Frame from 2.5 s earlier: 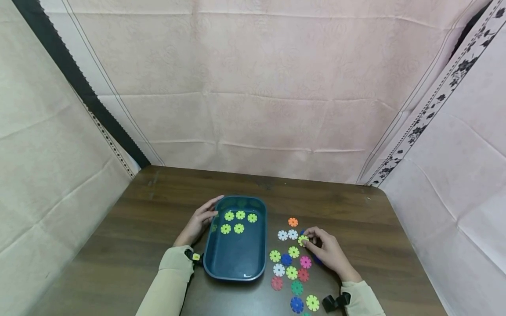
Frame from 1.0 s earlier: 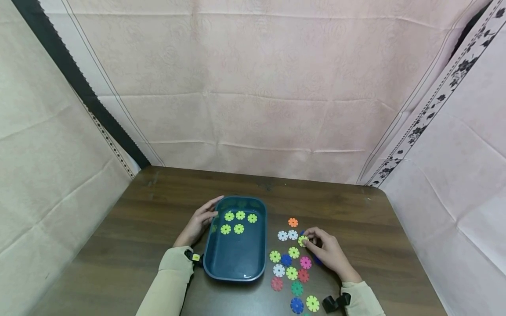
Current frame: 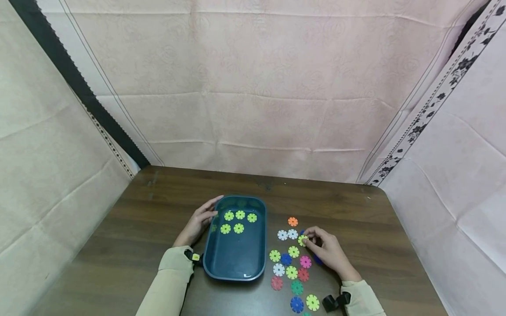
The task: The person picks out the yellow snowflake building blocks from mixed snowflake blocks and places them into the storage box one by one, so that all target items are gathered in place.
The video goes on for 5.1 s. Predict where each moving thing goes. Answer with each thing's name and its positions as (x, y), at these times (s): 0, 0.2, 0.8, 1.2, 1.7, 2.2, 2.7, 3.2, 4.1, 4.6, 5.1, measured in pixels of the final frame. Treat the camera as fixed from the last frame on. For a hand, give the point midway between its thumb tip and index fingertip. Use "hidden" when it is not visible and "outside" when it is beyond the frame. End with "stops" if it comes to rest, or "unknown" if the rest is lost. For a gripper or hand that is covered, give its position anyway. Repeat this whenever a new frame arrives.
yellow snowflake block: (303, 241) (303, 240) (295, 233) (275, 226) (253, 225) (251, 230) stops
right hand: (302, 239) (302, 239) (294, 232) (274, 226) (249, 223) (246, 230) (245, 228) (240, 225) (245, 225) stops

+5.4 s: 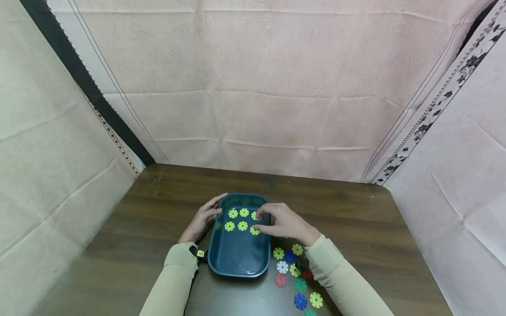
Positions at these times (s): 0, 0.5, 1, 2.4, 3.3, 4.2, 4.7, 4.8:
right hand: (254, 225) (268, 223) (281, 223) (304, 236) (306, 247) (297, 250) stops

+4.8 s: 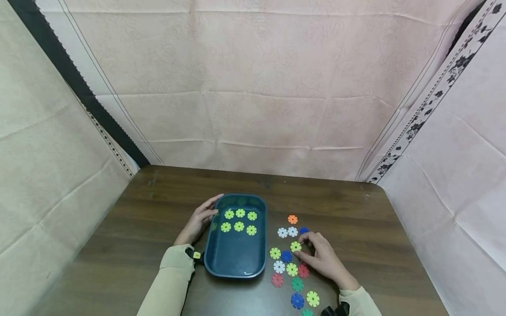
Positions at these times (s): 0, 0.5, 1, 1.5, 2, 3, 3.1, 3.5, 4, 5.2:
yellow snowflake block: (296, 247) (297, 246) (296, 246) (296, 246) (296, 245) (294, 244) (293, 244) (292, 242) (279, 235) (223, 239)
right hand: (295, 248) (296, 247) (296, 247) (296, 247) (296, 247) (296, 244) (295, 244) (293, 242) (279, 235) (221, 235)

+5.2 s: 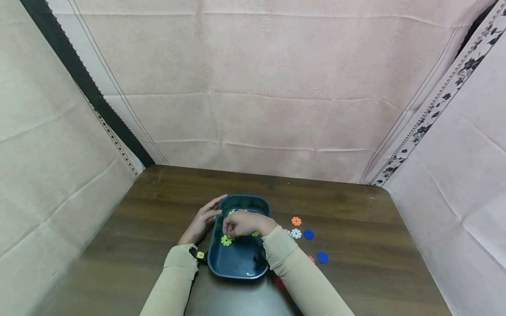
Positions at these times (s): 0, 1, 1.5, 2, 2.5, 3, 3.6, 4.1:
right hand: (225, 235) (222, 227) (229, 230) (239, 229) (254, 221) (271, 217) (287, 220) (287, 244)

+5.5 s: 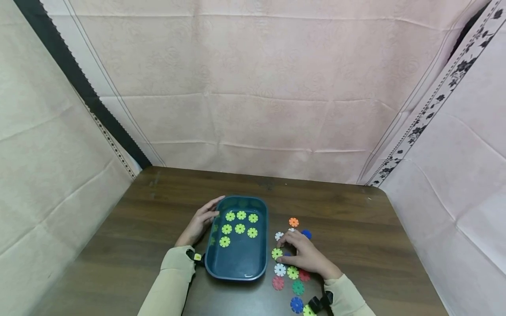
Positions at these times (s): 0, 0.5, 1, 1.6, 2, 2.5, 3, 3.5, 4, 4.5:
yellow snowflake block: (277, 254) (280, 249) (280, 248) (280, 249) (280, 248) (280, 249) (279, 243) (253, 213) (233, 221) (237, 245)
right hand: (276, 254) (280, 246) (281, 243) (281, 243) (281, 244) (281, 244) (278, 239) (253, 208) (231, 217) (233, 240)

